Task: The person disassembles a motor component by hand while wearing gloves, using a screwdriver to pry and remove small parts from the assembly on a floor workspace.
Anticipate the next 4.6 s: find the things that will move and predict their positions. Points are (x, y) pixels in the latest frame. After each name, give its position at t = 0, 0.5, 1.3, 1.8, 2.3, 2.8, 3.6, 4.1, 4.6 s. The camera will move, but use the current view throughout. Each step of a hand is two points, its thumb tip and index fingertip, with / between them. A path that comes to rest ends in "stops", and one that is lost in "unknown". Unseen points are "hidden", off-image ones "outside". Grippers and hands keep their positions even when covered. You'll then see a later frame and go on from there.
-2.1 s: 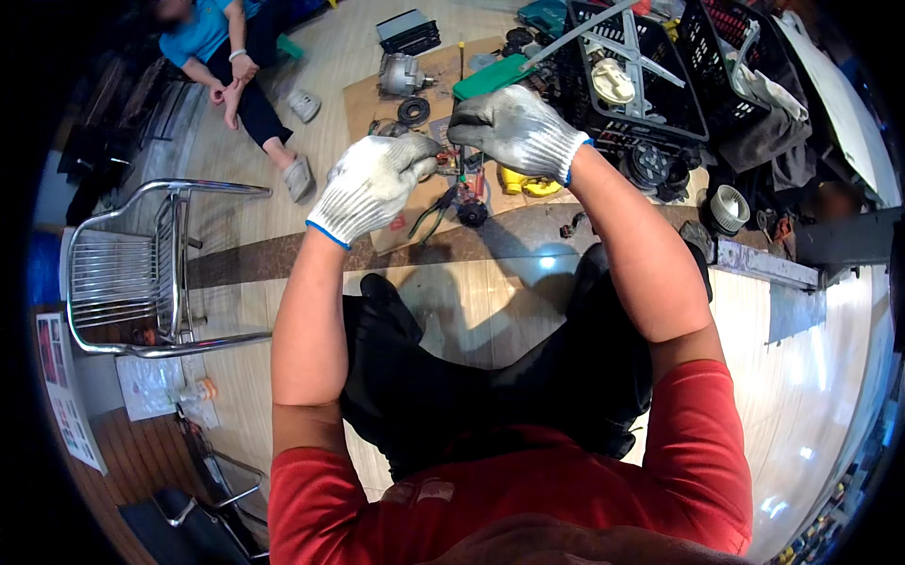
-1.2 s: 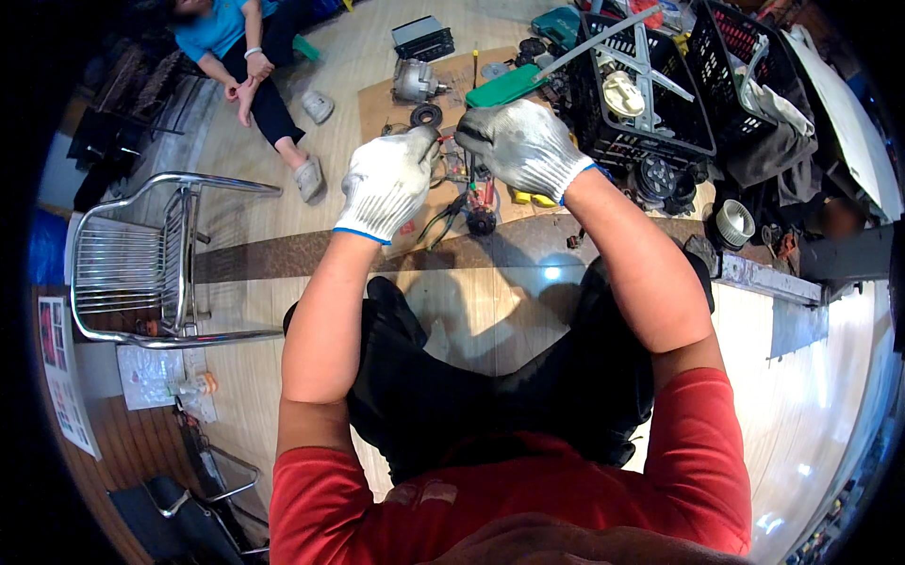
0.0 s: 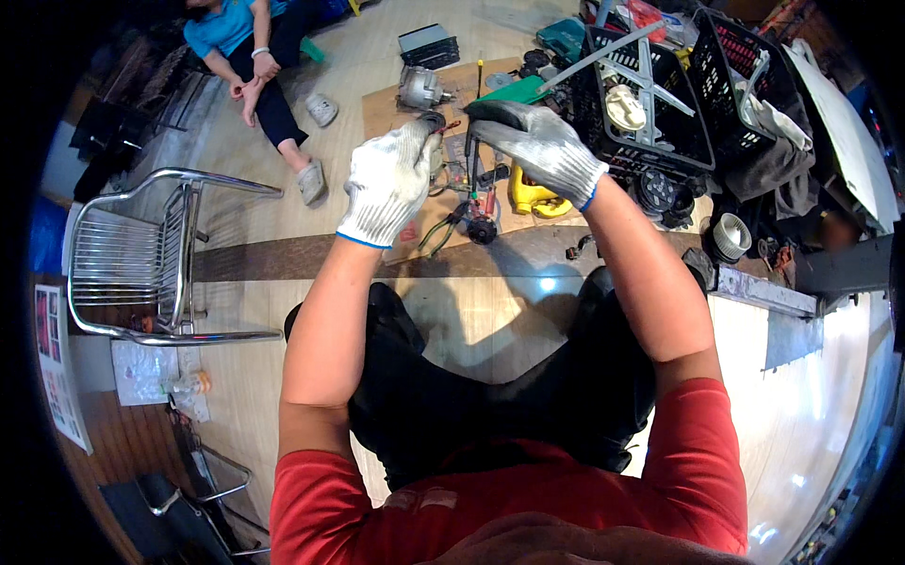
copper wire bundle: (450, 127) (461, 147) (475, 155) (472, 149) (473, 136) (458, 114) (467, 124) (459, 120) (469, 136)
left hand: (432, 137)/(426, 131) (447, 149)/(459, 163) (468, 166)/(468, 169) (459, 152)/(473, 168) (446, 140)/(462, 146) (432, 132)/(428, 131) (456, 146)/(461, 153) (440, 145)/(458, 142) (463, 153)/(459, 157)
right hand: (475, 133)/(475, 114) (476, 143)/(469, 129) (498, 149)/(488, 140) (487, 156)/(484, 125) (485, 147)/(476, 98) (474, 127)/(464, 125) (481, 136)/(470, 124) (465, 121)/(468, 122) (480, 129)/(484, 128)

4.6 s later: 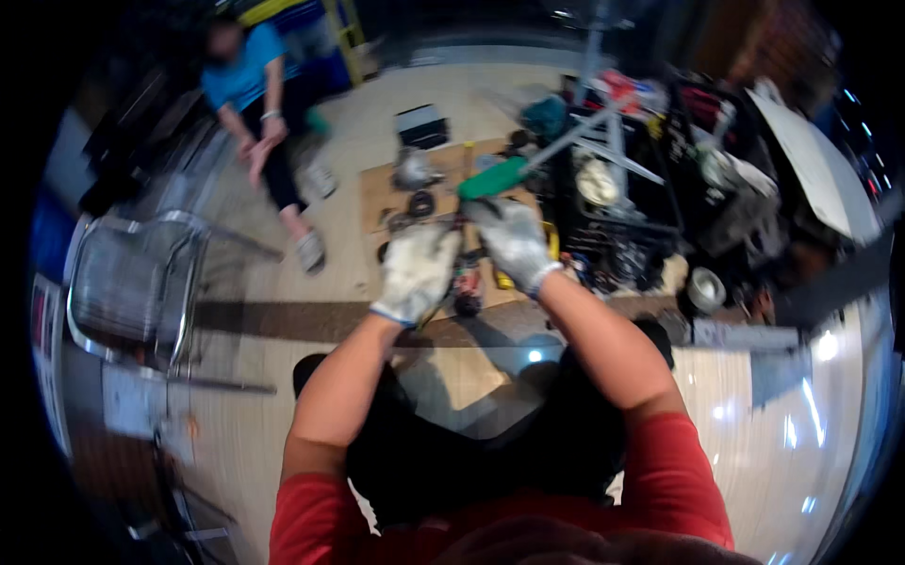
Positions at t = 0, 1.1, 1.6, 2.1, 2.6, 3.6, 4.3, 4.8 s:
copper wire bundle: (460, 220) (475, 219) (478, 223) (475, 222) (478, 231) (482, 229) (471, 218) (478, 225)
left hand: (455, 235)/(451, 238) (469, 233)/(464, 241) (468, 234)/(479, 250) (469, 237)/(462, 238) (467, 235)/(482, 252) (480, 238)/(492, 260) (467, 237)/(456, 246) (470, 242)/(459, 248)
right hand: (468, 215)/(472, 213) (481, 202)/(477, 207) (482, 201)/(477, 206) (479, 207)/(477, 216) (482, 205)/(482, 218) (482, 211)/(478, 217) (472, 216)/(475, 209) (481, 210)/(485, 207)

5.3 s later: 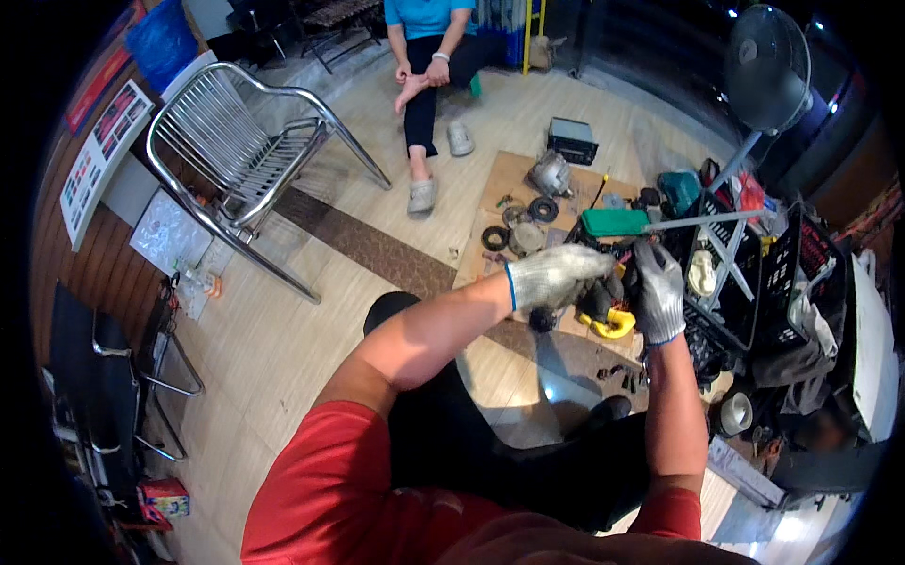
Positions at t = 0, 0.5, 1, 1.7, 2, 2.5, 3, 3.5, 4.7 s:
copper wire bundle: (622, 257) (618, 258) (619, 263) (618, 256) (605, 227) (618, 248) (619, 244) (609, 255) (624, 241)
left hand: (610, 261)/(613, 282) (612, 270)/(595, 276) (614, 274)/(595, 279) (608, 274)/(603, 266) (595, 247)/(581, 248) (591, 279)/(605, 264) (611, 262)/(592, 266) (604, 265)/(582, 271) (607, 260)/(594, 257)
right hand: (637, 244)/(627, 249) (629, 245)/(620, 252) (626, 248)/(620, 249) (626, 255)/(623, 244) (622, 250)/(619, 241) (627, 257)/(625, 240) (625, 248)/(620, 250) (619, 246)/(613, 248) (627, 245)/(622, 242)

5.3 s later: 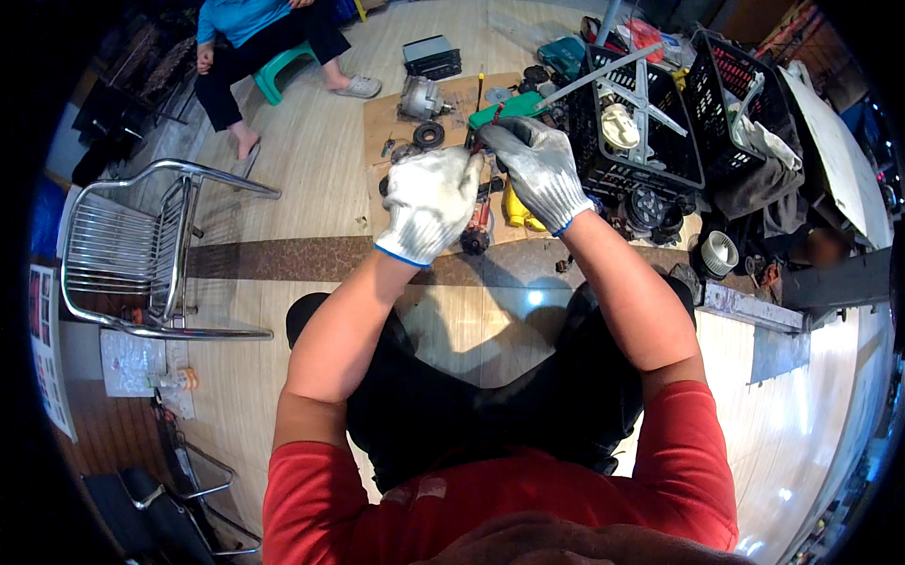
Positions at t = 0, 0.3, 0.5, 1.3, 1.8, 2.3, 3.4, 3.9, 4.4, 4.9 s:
copper wire bundle: (488, 134) (482, 144) (481, 144) (466, 155) (461, 125) (461, 119) (442, 139) (445, 146) (455, 176) (437, 141)
left hand: (478, 161)/(462, 170) (471, 161)/(483, 176) (472, 155)/(487, 173) (464, 165)/(452, 155) (440, 147)/(433, 143) (432, 137)/(428, 132) (418, 149)/(405, 150) (406, 143)/(418, 160) (424, 175)/(415, 178) (401, 140)/(399, 154)
right hand: (491, 144)/(483, 134) (488, 138)/(483, 138) (485, 144)/(479, 136) (487, 164)/(495, 164) (483, 148)/(486, 136) (469, 168)/(464, 161) (456, 171)/(466, 161) (467, 179)/(442, 168) (470, 160)/(476, 141) (454, 186)/(445, 174)

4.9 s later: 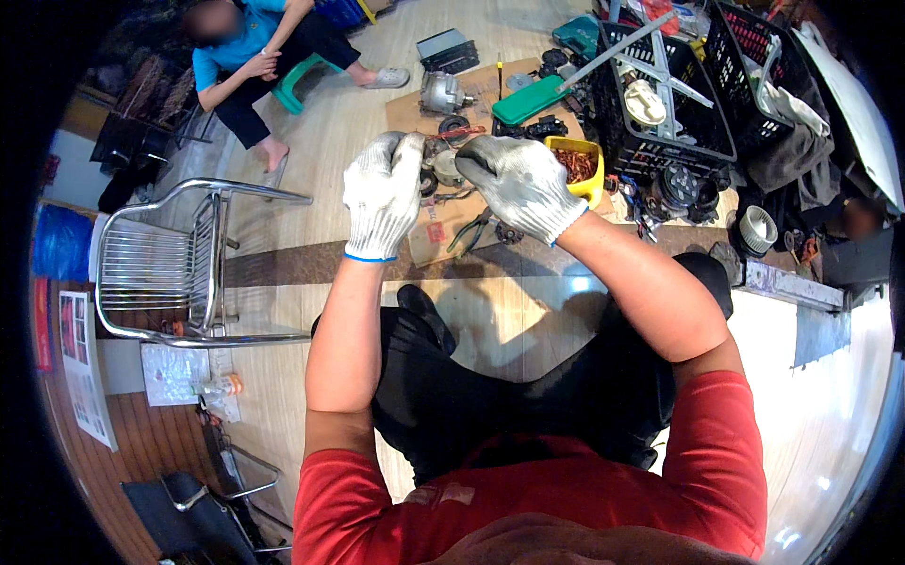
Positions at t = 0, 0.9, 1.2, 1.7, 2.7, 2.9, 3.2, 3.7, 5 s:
copper wire bundle: (452, 134) (457, 163) (446, 132) (429, 119) (477, 130) (470, 126) (475, 131) (461, 131) (457, 147)
left hand: (415, 137)/(416, 151) (440, 165)/(429, 170) (417, 140)/(410, 146) (398, 139)/(395, 129) (454, 156)/(454, 138) (446, 157)/(446, 136) (447, 156)/(446, 135) (435, 151)/(431, 148) (434, 161)/(427, 158)
right hand: (476, 178)/(466, 166) (491, 152)/(491, 145) (469, 161)/(478, 157) (557, 135)/(560, 113) (511, 124)/(521, 101) (494, 157)/(512, 146) (486, 182)/(487, 190) (484, 193)/(469, 180) (480, 193)/(461, 181)

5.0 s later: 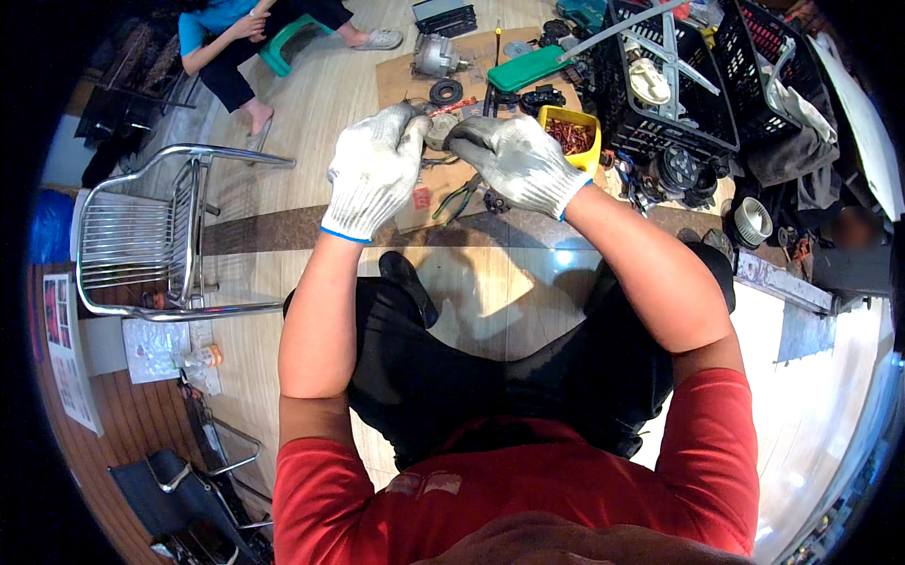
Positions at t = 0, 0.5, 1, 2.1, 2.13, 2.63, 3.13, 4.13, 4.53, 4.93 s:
copper wire bundle: (450, 107) (472, 152) (444, 138) (459, 150) (458, 149) (446, 115) (468, 158) (437, 108) (457, 140) (441, 135)
left hand: (424, 121)/(416, 118) (441, 157)/(438, 157) (432, 148)/(417, 150) (435, 161)/(424, 156) (434, 160)/(422, 156) (420, 130)/(414, 129) (438, 164)/(434, 157) (409, 121)/(406, 123) (424, 149)/(422, 150) (424, 142)/(410, 144)
right hand: (472, 158)/(452, 145) (479, 150)/(457, 135) (486, 140)/(482, 135) (487, 127)/(482, 121) (487, 128)/(482, 122) (468, 159)/(462, 139) (474, 147)/(459, 133) (457, 141)/(457, 129) (473, 129)/(461, 117) (481, 129)/(488, 131)

